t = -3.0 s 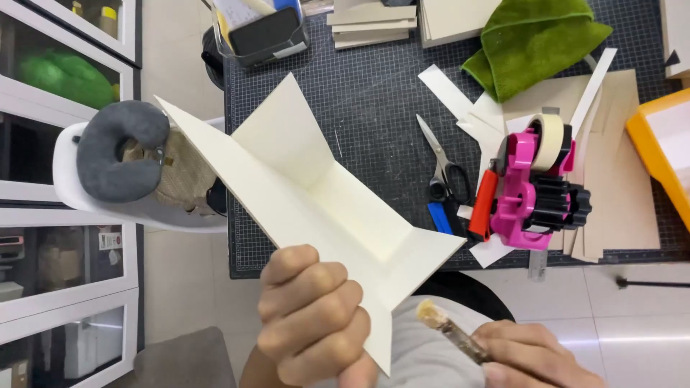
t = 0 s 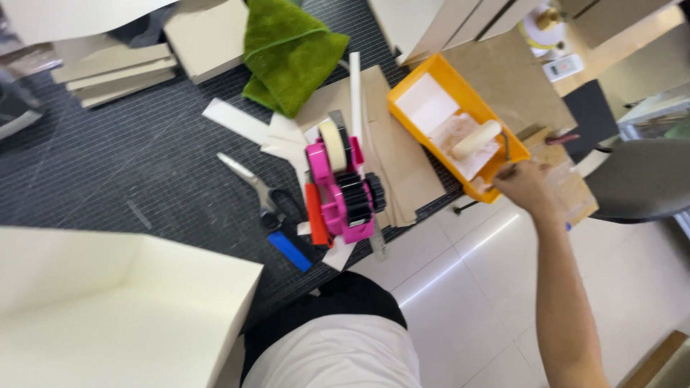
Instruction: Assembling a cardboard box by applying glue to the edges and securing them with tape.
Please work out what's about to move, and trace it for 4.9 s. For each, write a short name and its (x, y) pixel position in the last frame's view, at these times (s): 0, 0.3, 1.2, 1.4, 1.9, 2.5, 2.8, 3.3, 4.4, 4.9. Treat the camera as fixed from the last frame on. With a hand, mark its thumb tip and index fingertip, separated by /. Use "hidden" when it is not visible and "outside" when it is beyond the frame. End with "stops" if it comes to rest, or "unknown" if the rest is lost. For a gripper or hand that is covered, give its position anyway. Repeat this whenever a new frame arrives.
wooden glue brush: (498, 179) (472, 197) outside outside outside (362, 380) (359, 379) (361, 352) outside outside
right hand: (501, 182)/(495, 188) (513, 223)/(493, 197) outside outside outside (321, 364)/(323, 354) (317, 370)/(316, 350) (335, 341)/(333, 330) outside outside

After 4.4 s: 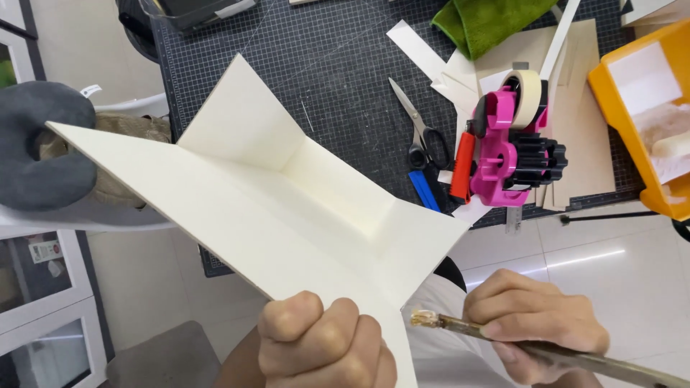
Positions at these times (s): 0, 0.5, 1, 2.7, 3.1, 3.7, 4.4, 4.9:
cream cardboard box: (275, 216) (277, 213) (275, 212) (280, 218) (310, 210) (329, 201) (361, 179) (361, 181)
wooden glue brush: (544, 349) (547, 327) (543, 331) (583, 283) (508, 221) (463, 193) (465, 179) (466, 181)
left hand: (351, 330)/(370, 342) (351, 335)/(366, 337) (348, 330)/(366, 332) (318, 330)/(334, 335) (376, 344)/(387, 329) (465, 196)/(451, 183) (467, 164)/(471, 156) (461, 167)/(468, 163)
right hand: (493, 343)/(486, 331) (489, 317)/(484, 313) (483, 323)/(477, 318) (535, 260)/(537, 262) (503, 213)/(466, 193) (454, 191)/(427, 191) (451, 174)/(425, 175) (449, 172)/(424, 176)

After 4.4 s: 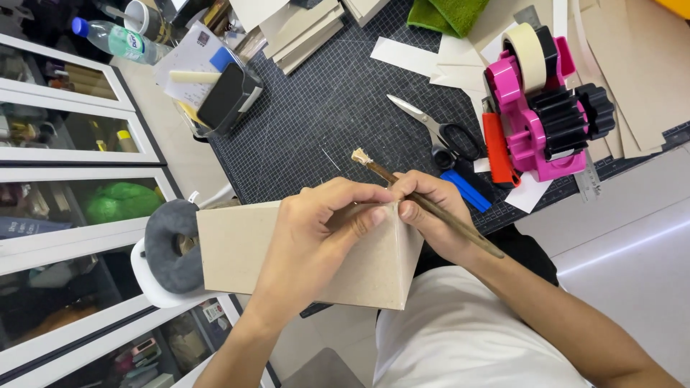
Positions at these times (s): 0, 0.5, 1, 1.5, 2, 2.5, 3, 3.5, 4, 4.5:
wooden glue brush: (426, 204) (429, 204) (429, 206) (432, 205) (443, 194) (517, 290) (511, 298) (524, 284) (531, 309) (532, 267)
right hand: (403, 208)/(391, 210) (401, 207)/(392, 211) (401, 207)/(392, 213) (405, 207)/(397, 211) (439, 181)/(395, 187) (484, 292)/(485, 277) (486, 299)/(461, 295) (494, 292)/(465, 290) (487, 313)/(463, 318) (478, 269)/(458, 279)

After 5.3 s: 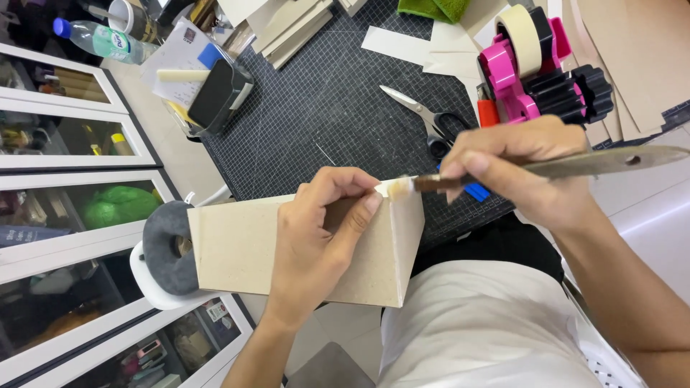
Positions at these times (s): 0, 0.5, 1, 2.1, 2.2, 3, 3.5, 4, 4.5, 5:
cream cardboard box: (302, 244) (300, 246) (298, 246) (296, 250) (298, 249) (329, 243) (315, 240) (279, 264) (262, 298) (250, 316)
wooden glue brush: (539, 169) (540, 155) (543, 284) (546, 321) (542, 271) outside outside stops
left hand: (375, 200)/(375, 191) (372, 200)/(366, 184) (373, 198)/(367, 184) (368, 199)/(374, 188) (369, 200)/(375, 188) (350, 209)/(369, 205) (330, 218)/(350, 216) (334, 258)/(362, 252) (325, 302)/(358, 284) (303, 320)/(342, 288)
right hand: (465, 169)/(452, 182) (468, 149)/(449, 159) (481, 291)/(461, 299) (460, 323)/(464, 327) (460, 277)/(468, 292) outside (609, 75)/(572, 64) (547, 70)/(562, 98) (531, 81)/(548, 91) (403, 315)/(407, 318)

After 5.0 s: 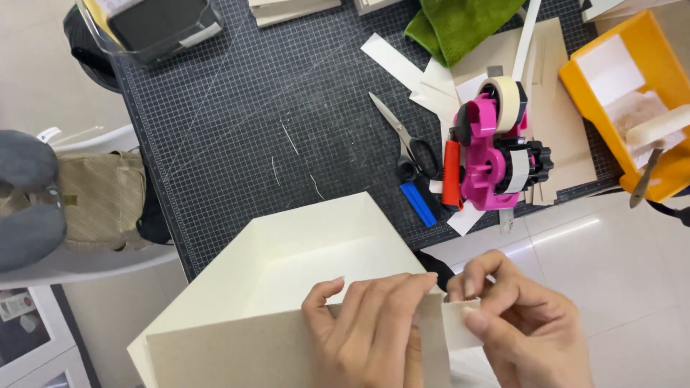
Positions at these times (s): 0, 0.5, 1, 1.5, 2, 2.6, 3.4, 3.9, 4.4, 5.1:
cream cardboard box: (296, 302) (284, 302) (273, 305) (273, 305) (279, 302) (278, 300) (283, 301) (297, 312) (337, 309) (360, 289)
piece of masking tape: (461, 324) (448, 327) (439, 325) (437, 324) (441, 324) (439, 321) (437, 316) (438, 326) (462, 314) (453, 325)
left hand: (410, 312)/(433, 280) (403, 309)/(429, 300) (402, 302)/(424, 300) (398, 308)/(423, 304) (397, 303)/(424, 306) (405, 298)/(424, 299) (396, 304)/(423, 302) (407, 332)/(418, 289) (444, 304)/(451, 288) (445, 308)/(446, 292)
right hand: (467, 318)/(476, 321) (460, 320)/(464, 328) (460, 317)/(463, 324) (455, 316)/(461, 327) (449, 317)/(462, 326) (445, 314)/(460, 323) (433, 337)/(454, 301) (427, 329)/(439, 316) (502, 269)/(447, 293) (462, 315)/(448, 342)

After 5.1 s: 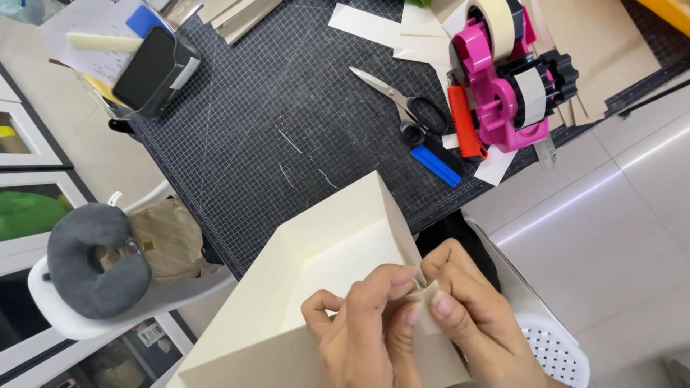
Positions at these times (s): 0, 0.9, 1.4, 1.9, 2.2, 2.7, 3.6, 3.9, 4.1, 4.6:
cream cardboard box: (318, 291) (354, 273) (368, 263) (364, 265) (369, 268) (377, 267) (354, 265) (340, 274) (313, 291) (287, 305)
piece of masking tape: (427, 308) (434, 318) (442, 317) (441, 319) (446, 321) (444, 320) (424, 319) (420, 303) (414, 288) (403, 285)
piece of masking tape: (530, 97) (530, 97) (530, 97) (530, 97) (530, 97) (530, 97) (530, 97) (530, 97) (534, 100) (487, 293)
left hand: (402, 295)/(408, 276) (406, 314)/(380, 283) (425, 304)/(389, 265) (423, 304)/(381, 272) (426, 307)/(386, 268) (422, 304)/(374, 266) (405, 307)/(366, 294) (394, 293)/(396, 288) (420, 328)/(400, 289) (434, 378)/(397, 302)
right hand: (438, 295)/(440, 323) (445, 279)/(412, 298) (444, 284)/(422, 297) (438, 269)/(421, 297) (445, 276)/(430, 299) (457, 285)/(416, 286) (493, 165)/(482, 150) (545, 80)/(554, 78) (538, 83)/(541, 88) (491, 280)/(500, 286)

